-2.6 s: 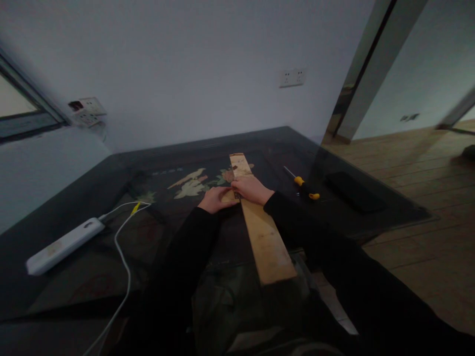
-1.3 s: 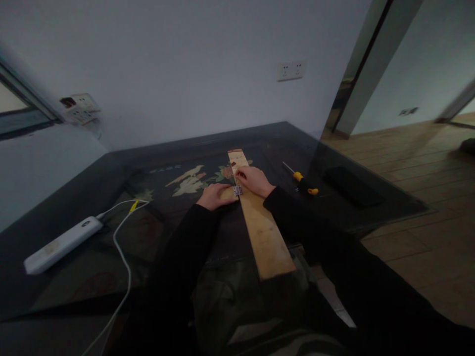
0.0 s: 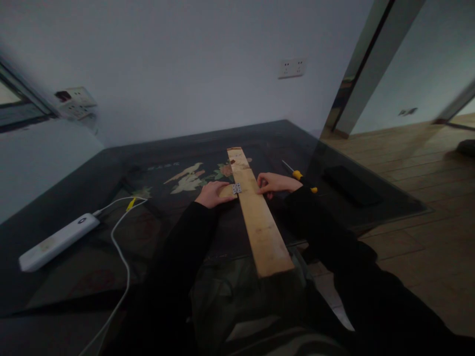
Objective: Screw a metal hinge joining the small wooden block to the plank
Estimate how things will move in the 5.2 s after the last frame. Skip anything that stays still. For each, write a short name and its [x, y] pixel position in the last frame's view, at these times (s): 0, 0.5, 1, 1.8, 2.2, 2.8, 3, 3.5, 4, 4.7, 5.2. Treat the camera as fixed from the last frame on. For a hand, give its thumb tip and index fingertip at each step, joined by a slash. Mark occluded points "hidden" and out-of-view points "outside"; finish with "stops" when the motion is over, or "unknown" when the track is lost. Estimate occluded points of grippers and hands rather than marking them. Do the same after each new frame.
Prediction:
small wooden block: [226, 191] [225, 191] [224, 191] [225, 189] [225, 189] [224, 190] [225, 190] [225, 191] [226, 192] [199, 190] [180, 188]
left hand: [233, 198]/[230, 185] [233, 198]/[230, 186] [233, 198]/[229, 185] [232, 197]/[227, 182] [231, 197]/[228, 182] [231, 198]/[228, 183] [231, 199]/[228, 183] [233, 198]/[228, 185] [233, 200]/[229, 186] [203, 195]/[198, 184] [188, 189]/[178, 181]
right hand: [256, 193]/[258, 187] [252, 181]/[247, 178] [233, 196]/[233, 184] [239, 196]/[234, 188] [235, 196]/[235, 187] [238, 194]/[234, 185] [239, 195]/[234, 185] [237, 196]/[234, 185] [234, 194]/[234, 184] stops

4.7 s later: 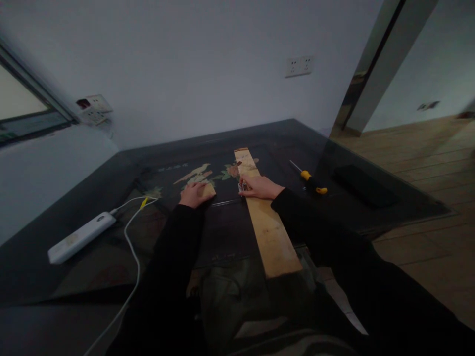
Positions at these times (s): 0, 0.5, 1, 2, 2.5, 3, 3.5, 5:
small wooden block: [207, 191] [189, 188] stops
left hand: [211, 195]/[206, 185] [197, 189]/[187, 182] [206, 184]/[205, 179] [241, 190]/[241, 197] [241, 191]/[238, 186] [242, 193]/[241, 193] [242, 192]/[241, 193] [239, 184]/[240, 183]

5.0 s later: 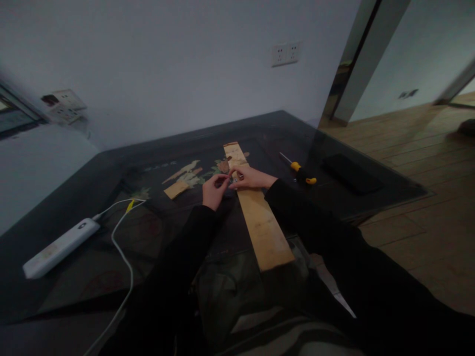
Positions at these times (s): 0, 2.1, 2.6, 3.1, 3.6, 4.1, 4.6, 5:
right hand: [230, 188]/[229, 178] [174, 204]/[170, 199] [173, 202]/[169, 200] [184, 180]/[179, 178] [234, 179]/[233, 178] [235, 180]/[236, 180] [234, 178]/[233, 177] [233, 178]/[233, 177]

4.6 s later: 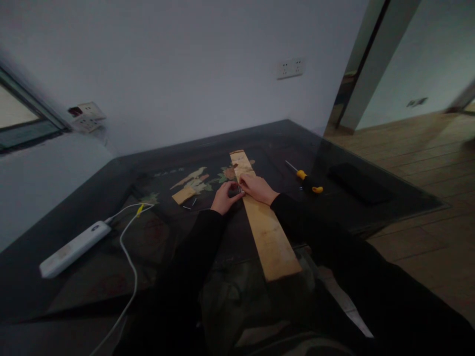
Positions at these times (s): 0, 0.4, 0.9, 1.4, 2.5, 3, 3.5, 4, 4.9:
left hand: [243, 194]/[239, 187] [240, 188]/[238, 186] [243, 189]/[239, 186] [245, 190]/[242, 188] [243, 189]/[241, 194] [240, 184]/[239, 190] stops

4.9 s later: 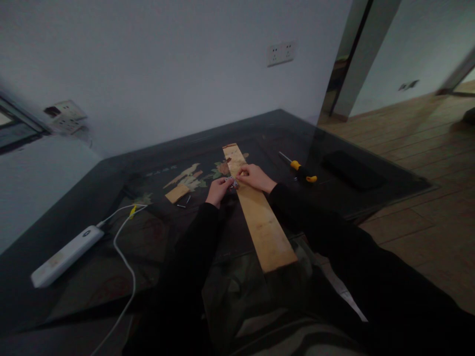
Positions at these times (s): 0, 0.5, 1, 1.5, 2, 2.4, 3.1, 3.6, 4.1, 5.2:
metal hinge: [234, 184] [233, 185] [232, 184] [233, 184] [190, 193] [179, 221] stops
left hand: [236, 179]/[235, 184] [238, 178]/[234, 185] [238, 179]/[233, 186] [233, 181]/[231, 185] [196, 190]/[194, 190] [182, 219]/[181, 215] [171, 211]/[173, 208] [174, 213]/[179, 208] [172, 213]/[175, 210] [183, 199]/[182, 193]
right hand: [238, 178]/[237, 178] [234, 185]/[236, 182] [234, 184]/[235, 183] [237, 177]/[239, 180] [231, 177]/[229, 179] [181, 202]/[177, 204] [182, 193]/[180, 195] [184, 198]/[182, 200] [184, 199]/[184, 200] [265, 239]/[259, 213]

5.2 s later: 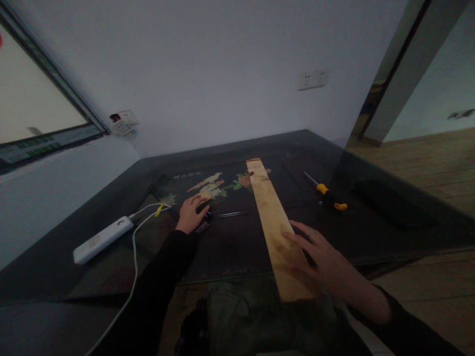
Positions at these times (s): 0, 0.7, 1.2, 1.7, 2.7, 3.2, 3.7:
long wooden plank: [275, 227] [269, 221] [241, 208] [233, 204] [226, 206] [222, 207] [224, 211]
left hand: [207, 206]/[206, 200] [206, 203]/[209, 196] [210, 204]/[208, 196] [209, 207]/[205, 197] [206, 204]/[205, 195] [206, 202]/[205, 193] [211, 227]/[213, 209]
right hand: [289, 263]/[283, 234] [266, 289]/[256, 267] [242, 271]/[233, 255] [234, 260]/[227, 245] [225, 265]/[218, 246] [217, 267]/[212, 249] [324, 200]/[325, 186]

